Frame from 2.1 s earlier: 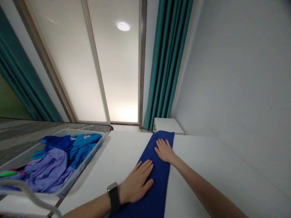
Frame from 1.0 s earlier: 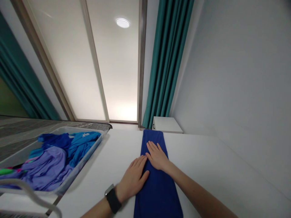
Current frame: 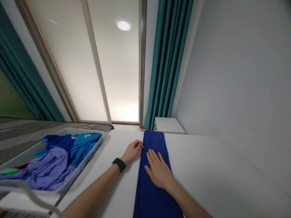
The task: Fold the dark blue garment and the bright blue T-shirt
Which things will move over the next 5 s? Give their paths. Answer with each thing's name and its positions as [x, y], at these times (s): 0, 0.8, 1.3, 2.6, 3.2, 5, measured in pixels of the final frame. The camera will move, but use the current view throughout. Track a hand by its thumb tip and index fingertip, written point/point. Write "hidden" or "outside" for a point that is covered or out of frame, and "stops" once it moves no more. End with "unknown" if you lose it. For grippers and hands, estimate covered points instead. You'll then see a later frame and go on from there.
left hand: [141, 144]/[143, 145] [146, 132]/[146, 131] [145, 131]/[145, 130] [148, 132]/[147, 135] [146, 131]/[145, 130] [147, 140]/[146, 134]

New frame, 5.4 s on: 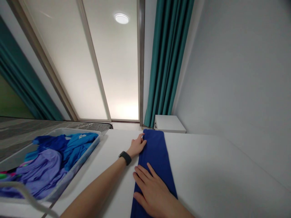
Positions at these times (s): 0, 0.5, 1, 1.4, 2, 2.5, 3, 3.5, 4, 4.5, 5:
dark blue garment: [155, 167] [155, 168] [154, 170] [154, 173] [153, 175] [154, 177] [155, 179] [154, 178] [154, 174] [155, 173] [156, 190]
left hand: [145, 141]/[145, 134] [145, 147]/[147, 141] [143, 156]/[147, 154] [144, 161]/[146, 157] [142, 181]/[144, 183] outside outside outside [148, 205]/[148, 205] [147, 204]/[147, 207] unknown
right hand: [134, 195]/[132, 174] [133, 200]/[131, 176] [134, 208]/[131, 180] [141, 205]/[136, 185] [152, 200]/[148, 180] [155, 209]/[149, 204] outside outside outside/[156, 202] outside/[163, 209] outside

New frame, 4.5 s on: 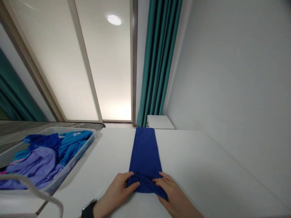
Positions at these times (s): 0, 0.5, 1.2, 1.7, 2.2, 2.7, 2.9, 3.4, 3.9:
dark blue garment: [146, 161] [147, 172] [148, 155] [146, 156] [146, 158] [146, 158] stops
right hand: [162, 198]/[152, 187] [166, 209]/[158, 201] [155, 147]/[154, 146] [153, 151]/[150, 146] [153, 152]/[150, 147] [158, 154]/[159, 144] [162, 162]/[160, 152] [162, 174]/[153, 171] [162, 175]/[152, 171]

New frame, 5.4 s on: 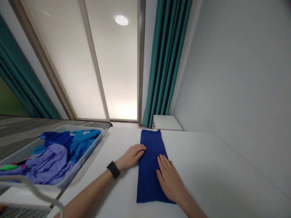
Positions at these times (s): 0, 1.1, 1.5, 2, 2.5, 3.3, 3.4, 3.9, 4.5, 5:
left hand: [145, 153]/[149, 151] [145, 150]/[147, 151] [144, 147]/[150, 149] [140, 145]/[147, 148] [142, 166]/[146, 152] [138, 207]/[149, 163] [141, 196]/[149, 163] [153, 200]/[152, 161] [136, 163]/[146, 156] [135, 169]/[146, 154]
right hand: [157, 170]/[157, 157] [162, 154]/[159, 155] [161, 147]/[155, 149] [158, 153]/[153, 152] [154, 170]/[150, 156] [153, 178]/[149, 157] [152, 176]/[150, 157] [149, 185]/[150, 160] [149, 206]/[145, 182] [152, 184]/[149, 182]

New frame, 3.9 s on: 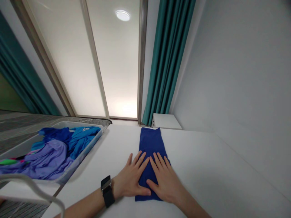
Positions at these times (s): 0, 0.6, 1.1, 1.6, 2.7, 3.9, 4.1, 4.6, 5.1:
dark blue garment: [152, 163] [154, 162] [154, 159] [157, 149] [147, 151] [149, 157] [151, 155] stops
left hand: [152, 198]/[151, 159] [135, 161]/[145, 154] [134, 166]/[146, 152] [146, 161]/[141, 167] [139, 159]/[138, 167] [139, 165]/[136, 172] [133, 150]/[134, 154] [144, 136]/[142, 141] [146, 135]/[145, 139]
right hand: [148, 183]/[150, 158] [147, 203]/[144, 179] [151, 182]/[147, 180] [153, 138]/[150, 139] [136, 135]/[139, 138] [138, 138]/[141, 140] [147, 129]/[149, 131] [156, 137]/[158, 143] [156, 136]/[158, 140]

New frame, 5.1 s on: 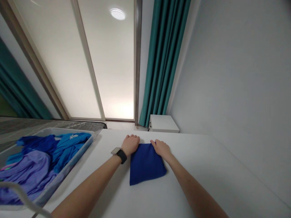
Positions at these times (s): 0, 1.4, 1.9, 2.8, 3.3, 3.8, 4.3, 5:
dark blue garment: [146, 162] [148, 166] [149, 164] [149, 165] [148, 166] [146, 167] stops
left hand: [141, 140]/[140, 144] [157, 142]/[153, 143] [156, 140]/[152, 142] [156, 175]/[152, 156] [156, 176]/[150, 153] [151, 170]/[147, 151] [133, 149]/[137, 149] [130, 147]/[130, 153]

